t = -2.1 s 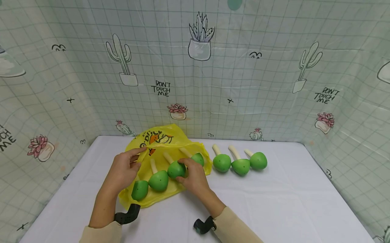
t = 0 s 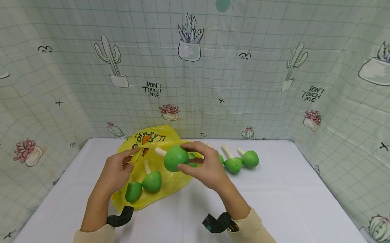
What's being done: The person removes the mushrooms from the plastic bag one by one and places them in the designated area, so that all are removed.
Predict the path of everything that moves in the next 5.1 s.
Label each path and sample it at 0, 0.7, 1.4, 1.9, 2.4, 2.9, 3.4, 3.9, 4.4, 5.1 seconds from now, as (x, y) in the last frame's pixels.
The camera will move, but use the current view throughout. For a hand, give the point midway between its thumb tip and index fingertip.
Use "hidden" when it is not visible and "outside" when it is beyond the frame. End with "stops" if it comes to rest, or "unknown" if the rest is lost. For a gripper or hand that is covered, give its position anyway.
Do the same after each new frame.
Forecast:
green toy mushroom with white stem: (174, 158) (214, 135) (242, 133) (254, 138) (260, 143) (264, 149) (267, 154) (269, 156) (267, 159) (268, 160)
green toy mushroom with white stem: (249, 159) (249, 159) (249, 159) (249, 159) (249, 159) (249, 159) (252, 162) (254, 168) stops
right hand: (181, 156) (221, 135) (250, 133) (261, 136) (267, 141) (271, 147) (275, 153) (277, 153) (274, 157) (276, 154)

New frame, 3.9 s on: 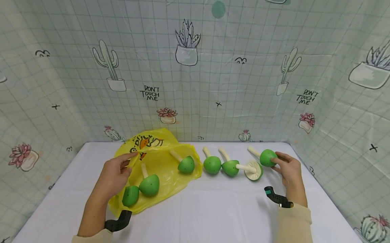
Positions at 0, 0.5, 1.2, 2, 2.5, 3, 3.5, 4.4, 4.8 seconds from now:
right hand: (273, 155) (271, 158) (273, 155) (247, 139) (216, 141) (172, 163) (153, 180) stops

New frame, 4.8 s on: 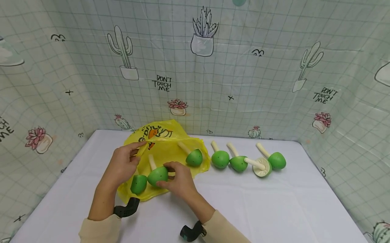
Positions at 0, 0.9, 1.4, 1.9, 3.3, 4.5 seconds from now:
green toy mushroom with white stem: (157, 174) (162, 174) (171, 175) (185, 169) (236, 171) (233, 180)
right hand: (163, 173) (168, 172) (178, 174) (192, 169) (241, 173) (236, 182)

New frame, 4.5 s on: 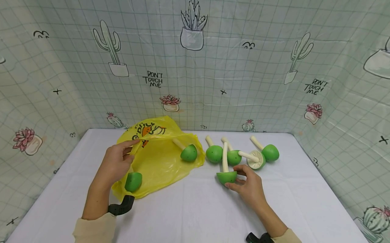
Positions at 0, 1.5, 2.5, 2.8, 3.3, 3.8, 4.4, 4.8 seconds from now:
right hand: (230, 176) (207, 162) (151, 170) (143, 175) (138, 179) stops

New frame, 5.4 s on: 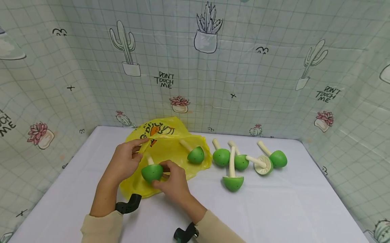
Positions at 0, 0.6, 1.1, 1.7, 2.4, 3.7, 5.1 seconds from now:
green toy mushroom with white stem: (152, 171) (168, 169) (177, 170) (200, 166) (237, 165) (253, 169) (253, 167)
right hand: (158, 173) (174, 171) (185, 172) (208, 169) (243, 169) (258, 174) (258, 170)

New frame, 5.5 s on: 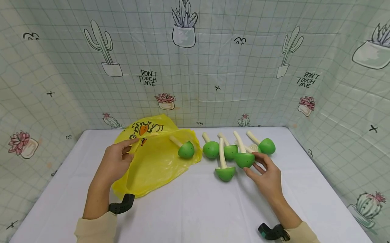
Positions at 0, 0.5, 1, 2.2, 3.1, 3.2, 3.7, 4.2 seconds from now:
green toy mushroom with white stem: (244, 157) (250, 162) (252, 165) (253, 169) (251, 172) stops
right hand: (249, 160) (255, 165) (256, 167) (256, 171) (248, 156) (244, 155) (217, 148) (195, 147)

